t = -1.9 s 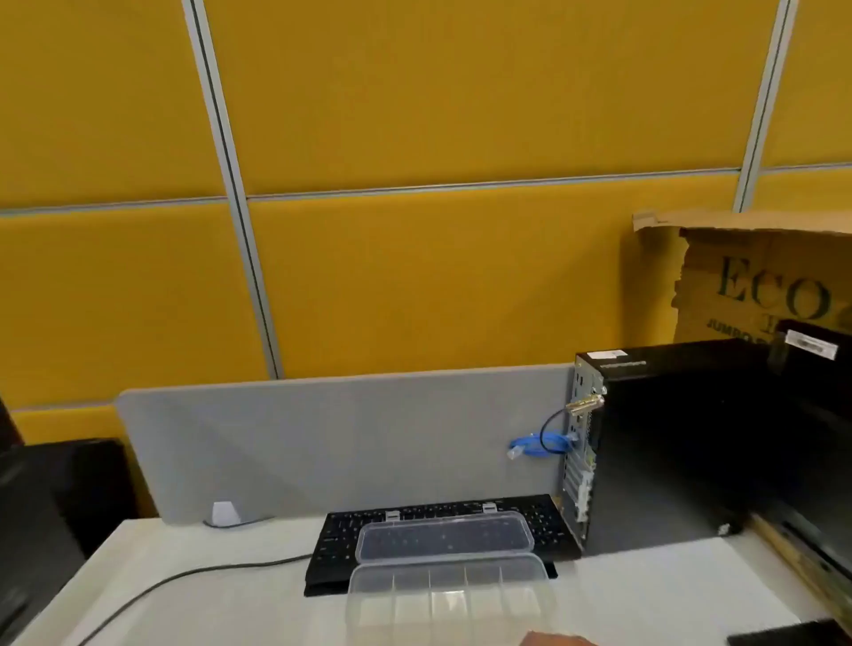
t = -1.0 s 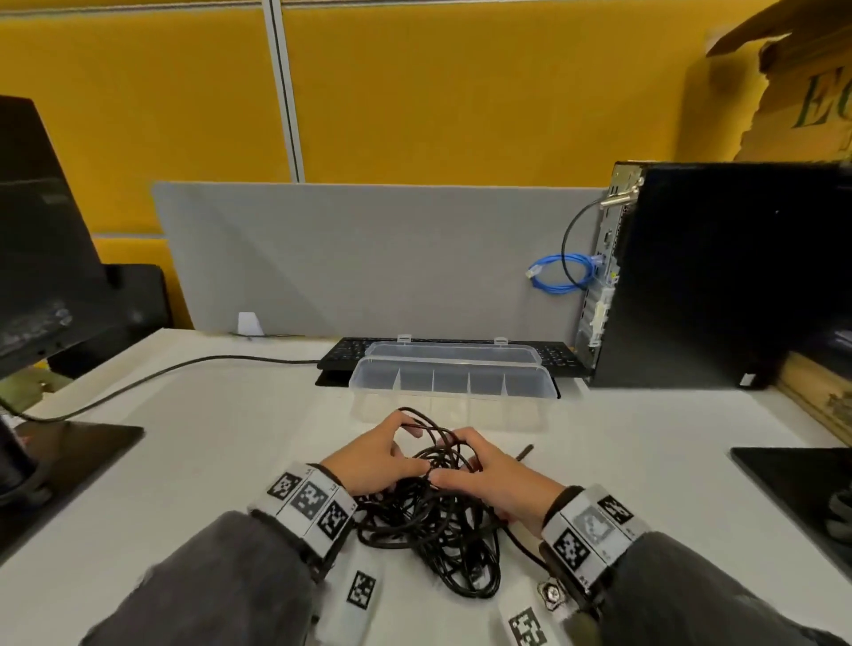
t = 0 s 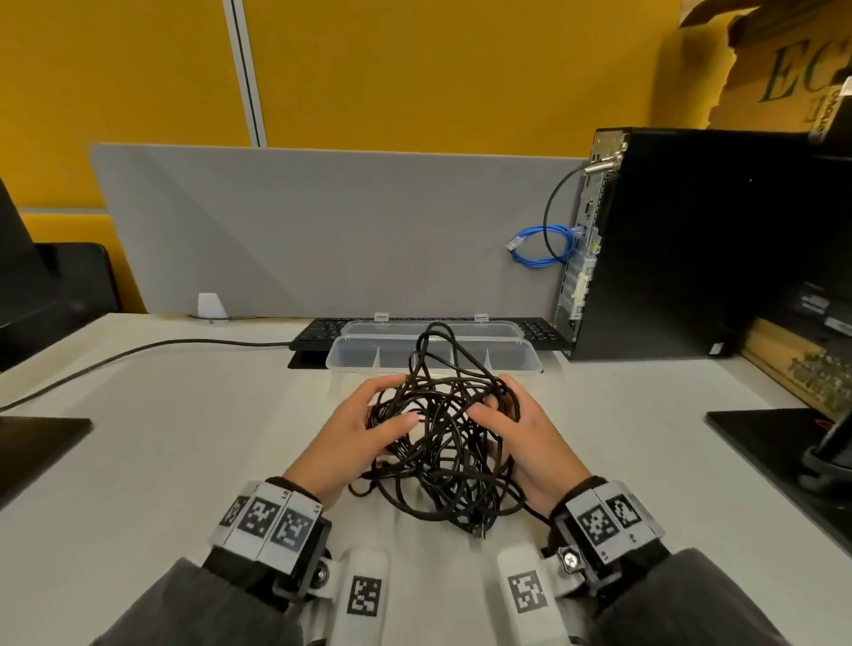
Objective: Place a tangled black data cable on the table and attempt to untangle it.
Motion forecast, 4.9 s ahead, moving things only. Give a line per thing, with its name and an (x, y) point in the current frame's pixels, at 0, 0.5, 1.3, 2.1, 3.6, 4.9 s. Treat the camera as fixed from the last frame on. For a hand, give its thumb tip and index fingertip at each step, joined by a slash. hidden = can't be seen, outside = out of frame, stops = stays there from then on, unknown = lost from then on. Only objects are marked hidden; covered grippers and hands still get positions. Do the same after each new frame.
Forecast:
tangled bundle of black cables: (443, 440) (440, 422) (442, 396) (443, 408) (438, 414) (449, 447)
left hand: (419, 409)/(415, 372) (408, 418)/(414, 369) (414, 382)/(409, 375) (419, 390)/(395, 384) (412, 405)/(404, 420) (409, 404)/(416, 421)
right hand: (466, 404)/(466, 393) (470, 400)/(479, 362) (467, 409)/(480, 347) (488, 371)/(467, 377) (498, 362)/(478, 376) (495, 368)/(480, 365)

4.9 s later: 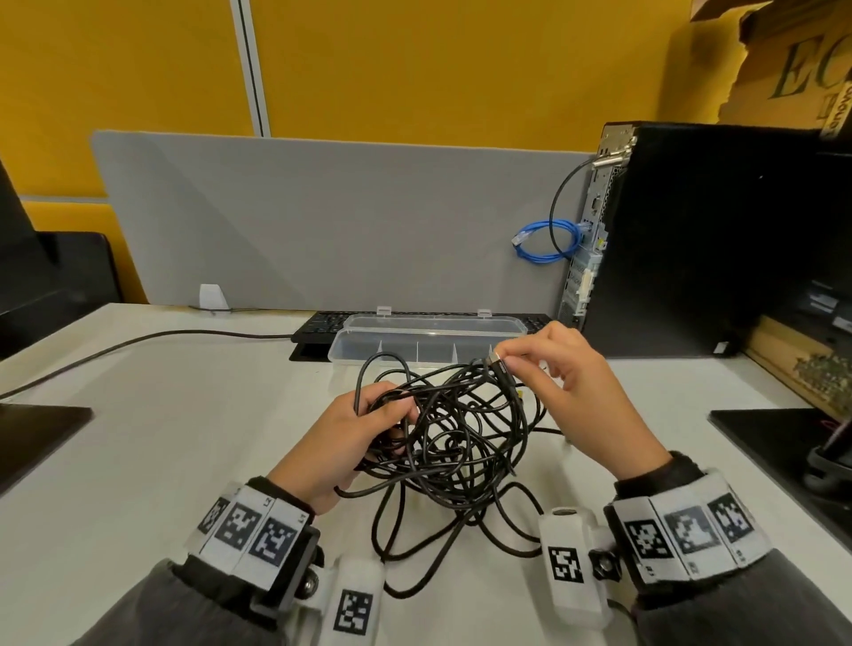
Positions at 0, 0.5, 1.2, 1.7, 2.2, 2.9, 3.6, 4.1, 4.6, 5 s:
tangled bundle of black cables: (453, 440) (439, 394) (414, 379) (414, 383) (398, 378) (389, 383) (434, 401) (447, 413) (441, 409) (433, 420)
left hand: (412, 396)/(420, 413) (422, 380)/(432, 388) (377, 362)/(384, 370) (394, 368)/(388, 381) (369, 357)/(365, 364) (340, 334)/(353, 357) (357, 338)/(402, 353) (411, 412)/(421, 368) (404, 429)/(435, 353) (315, 342)/(334, 329)
right hand: (501, 361)/(486, 358) (450, 406)/(475, 406) (482, 367)/(485, 376) (582, 313)/(574, 339) (606, 309)/(601, 328) (563, 350)/(554, 337) (495, 370)/(481, 370) (479, 375)/(468, 377) (420, 379)/(438, 395) (445, 350)/(459, 359)

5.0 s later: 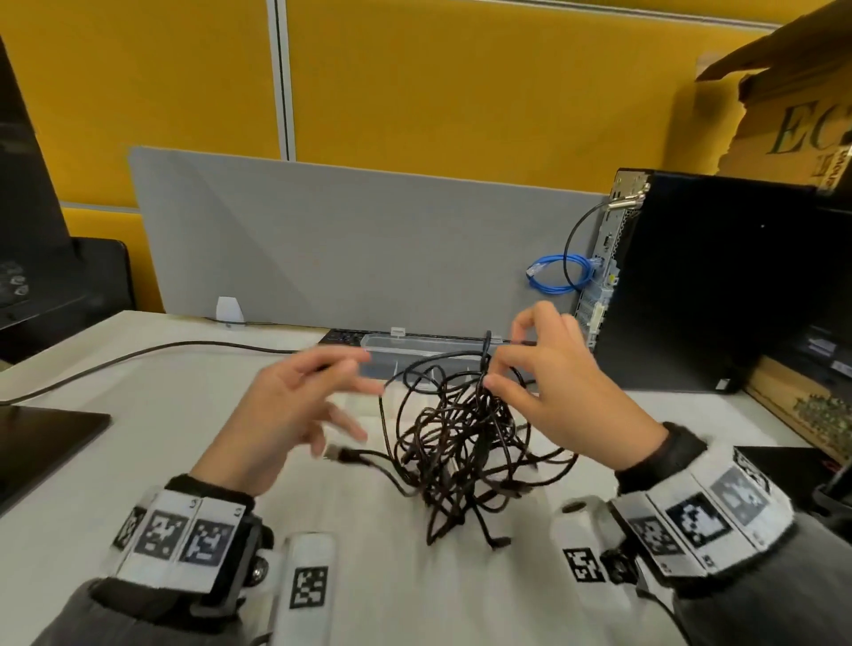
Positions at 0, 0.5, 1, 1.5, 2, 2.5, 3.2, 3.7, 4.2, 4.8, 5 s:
tangled bundle of black cables: (463, 442) (422, 447) (423, 454) (425, 455) (435, 480) (437, 479) (427, 475) (421, 453) (413, 442) stops
single thin black cable: hidden hidden hidden hidden hidden hidden (610, 534) (575, 477) (535, 413) (499, 438) (521, 407)
left hand: (358, 362)/(373, 350) (407, 412)/(394, 384) (417, 409)/(406, 381) (418, 401)/(407, 372) (444, 440)/(433, 394) (433, 432)/(422, 394) (412, 417)/(405, 395) (386, 393)/(386, 374) (381, 409)/(387, 361) (375, 416)/(386, 360) (376, 420)/(391, 356)
right hand: (477, 375)/(489, 384) (444, 332)/(440, 344) (424, 370)/(452, 384) (514, 351)/(495, 324) (499, 307)/(482, 329) (482, 388)/(466, 370) (613, 349)/(596, 352) (486, 447)/(490, 482) (531, 389)/(524, 424) (480, 433)/(467, 443) (510, 396)/(501, 399)

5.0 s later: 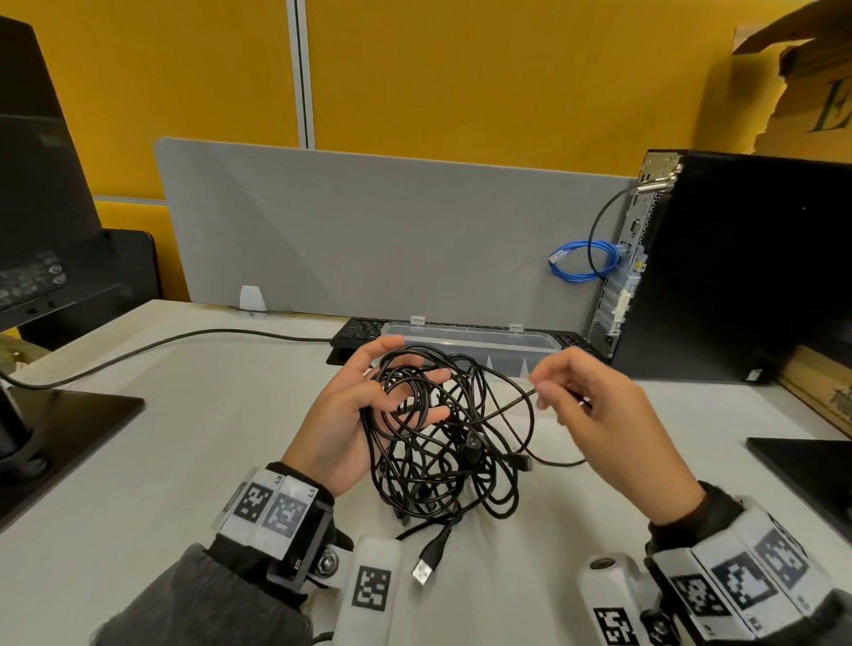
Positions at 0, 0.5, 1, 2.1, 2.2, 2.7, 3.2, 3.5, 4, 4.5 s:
tangled bundle of black cables: (439, 434) (444, 433) (397, 427) (395, 442) (392, 444) (409, 455) (413, 452) (413, 454) (408, 446) (411, 446)
single thin black cable: (549, 393) (629, 351) (684, 361) (704, 292) (623, 334) (517, 386) (649, 378) (670, 419) (671, 324) (608, 420)
left hand: (400, 406)/(415, 342) (385, 384)/(392, 338) (323, 365)/(331, 341) (433, 438)/(446, 401) (434, 435)/(447, 407) (427, 481)/(425, 427) (429, 447)/(426, 438) (429, 441)/(421, 438) (423, 441)/(408, 437) (427, 438)/(421, 444)
right hand: (535, 383)/(527, 386) (645, 340)/(630, 334) (695, 352)/(675, 337) (711, 277)/(698, 276) (611, 341)/(621, 303) (472, 392)/(477, 401) (680, 312)/(667, 325) (489, 404)/(475, 410) (722, 301)/(711, 312) (478, 416)/(472, 428)

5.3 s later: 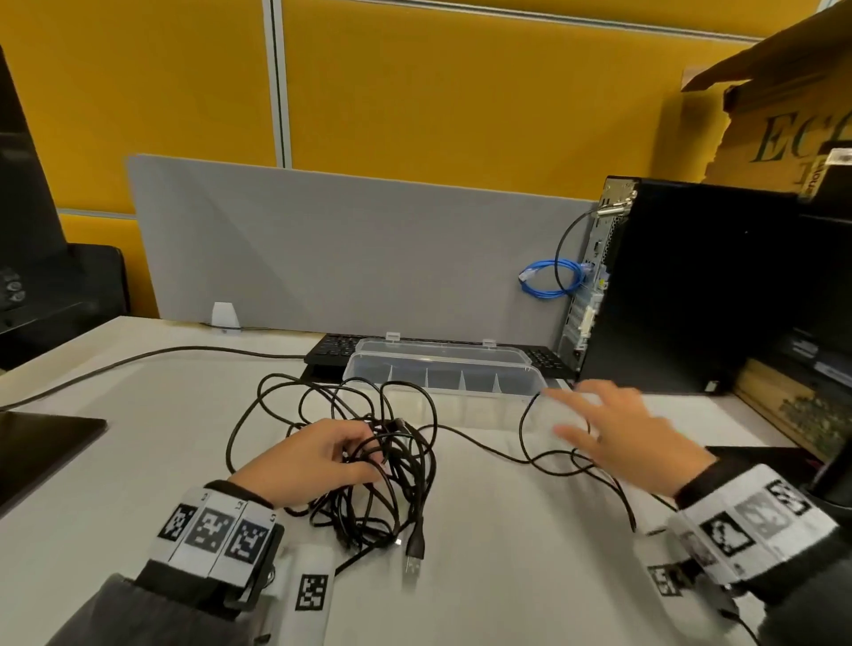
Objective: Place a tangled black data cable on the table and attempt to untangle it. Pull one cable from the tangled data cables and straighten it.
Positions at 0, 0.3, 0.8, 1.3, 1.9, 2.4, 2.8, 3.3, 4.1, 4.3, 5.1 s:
tangled bundle of black cables: (366, 466) (359, 468) (356, 469) (365, 471) (429, 432) (440, 420) (440, 449) (430, 467) (433, 464) stops
single thin black cable: (575, 459) (597, 428) (684, 445) (660, 463) stops
left hand: (388, 469)/(390, 467) (383, 476)/(381, 476) (384, 473)/(380, 468) (382, 466)/(384, 428) (365, 409)/(357, 403) (344, 380)/(365, 398) (350, 385)/(370, 393) (360, 406)/(375, 394) (338, 377)/(352, 389) (302, 347)/(336, 346) (386, 412)/(389, 398)
right hand: (555, 424)/(543, 390) (516, 463)/(509, 452) (671, 409)/(684, 408) (379, 467)/(379, 422) (518, 389)/(510, 377) (544, 385)/(541, 374) (529, 408)/(521, 396) (442, 396)/(434, 401) (491, 315)/(478, 314) (478, 342)/(459, 341) (420, 328)/(405, 356)

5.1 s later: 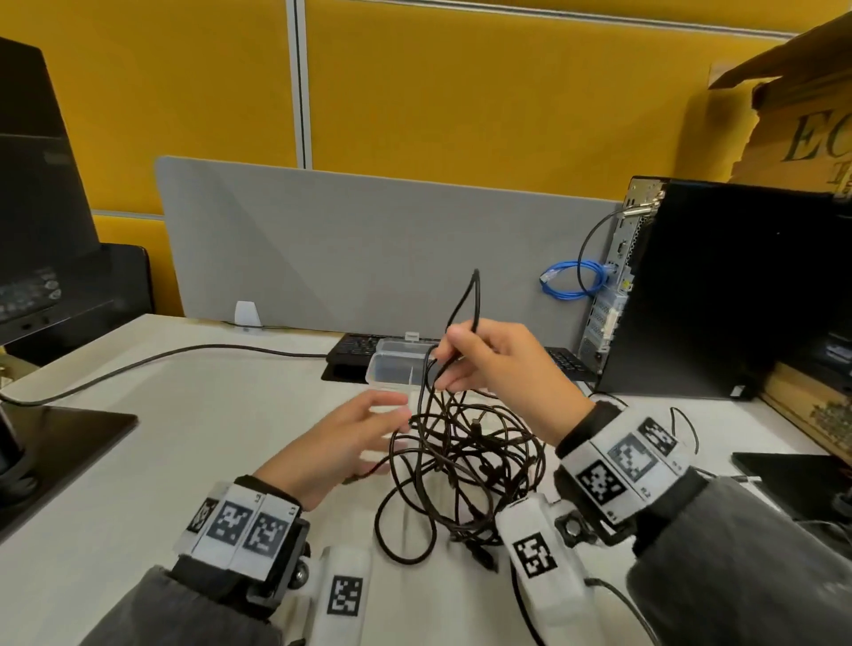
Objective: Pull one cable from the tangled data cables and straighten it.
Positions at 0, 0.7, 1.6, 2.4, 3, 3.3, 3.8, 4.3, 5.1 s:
tangled bundle of black cables: (459, 459) (425, 454) (397, 430) (406, 434) (387, 435) (384, 439) (404, 442) (433, 471) (439, 461)
left hand: (414, 413)/(416, 399) (380, 405)/(377, 408) (342, 359)/(351, 365) (356, 373)/(363, 382) (327, 364)/(335, 375) (347, 372)/(344, 369) (361, 363)/(372, 388) (425, 462)/(409, 413) (407, 417)/(420, 418)
right hand: (449, 329)/(434, 357) (433, 446)/(422, 451) (675, 325)/(647, 338) (471, 432)/(461, 449) (712, 384)/(688, 374) (595, 387)/(581, 365) (465, 355)/(452, 384) (525, 310)/(504, 332) (569, 304)/(547, 306)

